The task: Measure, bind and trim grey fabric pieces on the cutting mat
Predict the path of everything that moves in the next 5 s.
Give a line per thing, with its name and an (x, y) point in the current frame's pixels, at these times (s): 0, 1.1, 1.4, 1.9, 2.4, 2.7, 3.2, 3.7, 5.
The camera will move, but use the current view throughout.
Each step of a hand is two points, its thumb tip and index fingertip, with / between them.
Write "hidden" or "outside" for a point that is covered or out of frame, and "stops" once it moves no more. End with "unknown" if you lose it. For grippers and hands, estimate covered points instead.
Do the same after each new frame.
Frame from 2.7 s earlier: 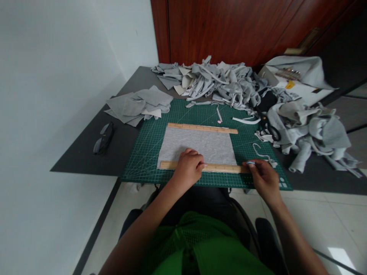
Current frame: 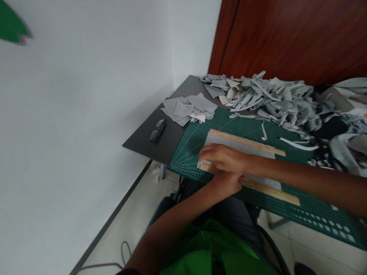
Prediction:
light blue tailor's chalk: (205, 163) (205, 163) hidden hidden hidden hidden (246, 152) (247, 190) hidden
left hand: (243, 176)/(246, 173) (243, 178)/(249, 174) (244, 178)/(251, 171) (244, 177)/(250, 171) (242, 176)/(250, 170) (243, 177)/(242, 180) (241, 178)/(240, 179) (239, 177)/(238, 179) (256, 157)/(249, 138)
right hand: (211, 161)/(201, 168) (209, 161)/(205, 170) (207, 165)/(205, 174) (208, 163)/(205, 171) (206, 163)/(205, 172) (209, 152)/(203, 158) (245, 153)/(244, 153) (249, 194)/(244, 189) (243, 191)/(240, 183)

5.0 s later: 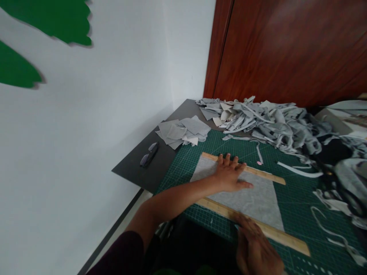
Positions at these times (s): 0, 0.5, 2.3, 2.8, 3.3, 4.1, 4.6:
wide wooden ruler: (244, 222) (240, 220) (240, 221) (236, 217) stops
light blue tailor's chalk: hidden (240, 230) (243, 233) (221, 191) (202, 155) (204, 148) (205, 145)
left hand: (254, 187)/(245, 164) (250, 182)/(242, 166) (247, 180)/(243, 170) (246, 180)/(243, 170) (240, 169)/(238, 168) (247, 180)/(243, 172) (247, 180)/(243, 171)
right hand: (240, 232)/(236, 222) (243, 236)/(239, 224) (246, 237)/(240, 229) unknown

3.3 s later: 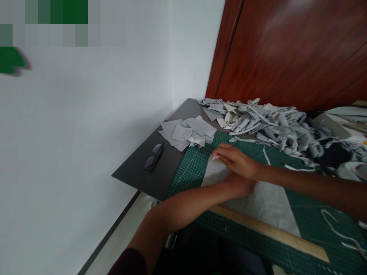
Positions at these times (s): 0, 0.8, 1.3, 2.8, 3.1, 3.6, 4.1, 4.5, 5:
light blue tailor's chalk: (215, 157) (215, 150) (215, 146) hidden hidden hidden hidden hidden hidden
left hand: (250, 171)/(247, 171) (259, 183)/(253, 175) stops
right hand: (218, 157)/(212, 160) (215, 156)/(211, 160) (216, 147)/(213, 150) (212, 157)/(213, 161) stops

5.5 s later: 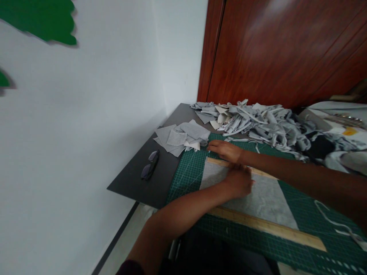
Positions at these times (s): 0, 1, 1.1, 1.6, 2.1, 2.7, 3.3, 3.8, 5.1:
narrow wooden ruler: (242, 168) (249, 171) (249, 170) (249, 171) (247, 169) (248, 167) stops
light blue tailor's chalk: hidden hidden (307, 221) (298, 226) (291, 224) hidden hidden hidden hidden
left hand: (254, 182)/(247, 171) (255, 181)/(251, 171) (255, 181)/(251, 171) (255, 182)/(250, 171) (255, 182)/(251, 170) (257, 183)/(255, 175) (256, 180)/(256, 174) (255, 182)/(256, 173) (261, 192)/(258, 172)

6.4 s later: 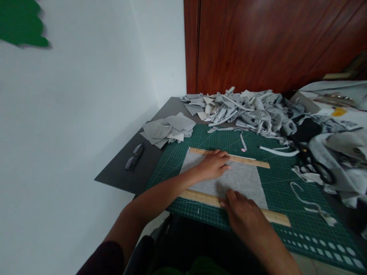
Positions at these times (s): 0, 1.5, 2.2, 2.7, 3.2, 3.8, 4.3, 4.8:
narrow wooden ruler: (228, 157) (213, 149) (209, 152) (198, 163) (197, 156) (198, 157) (198, 159) (197, 160)
left hand: (229, 167)/(232, 163) (209, 150)/(207, 152) (213, 150)/(213, 145) (206, 171)/(203, 167) (203, 161)/(198, 154) (201, 157)/(208, 149) (199, 160)/(206, 150) (197, 156)/(201, 149)
right hand: (226, 202)/(226, 204) (227, 202)/(224, 201) (226, 199)/(221, 195) (225, 201)/(222, 197) (226, 201)/(223, 199) (227, 202)/(223, 201) (208, 169)/(210, 173) (209, 160)/(202, 153)

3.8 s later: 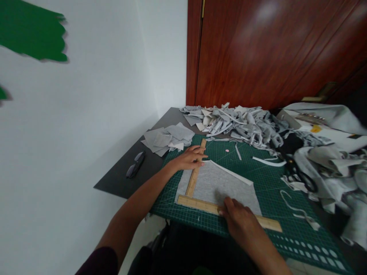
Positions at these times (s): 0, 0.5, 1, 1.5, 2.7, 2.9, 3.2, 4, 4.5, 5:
left hand: (201, 166)/(208, 158) (199, 169)/(205, 159) (197, 164)/(201, 158) (194, 158)/(194, 158) (194, 160)/(194, 160) (192, 158)/(193, 160) (193, 156)/(194, 158) (191, 155)/(194, 156) (198, 159)/(201, 156) (202, 164)/(193, 161)
right hand: (226, 210)/(223, 209) (209, 177)/(210, 181) (209, 169)/(202, 162) (204, 166)/(202, 163) (203, 172)/(208, 171) (205, 173)/(211, 174) (205, 173)/(208, 168) (194, 178)/(198, 172) (194, 199)/(200, 191) (218, 166)/(216, 165)

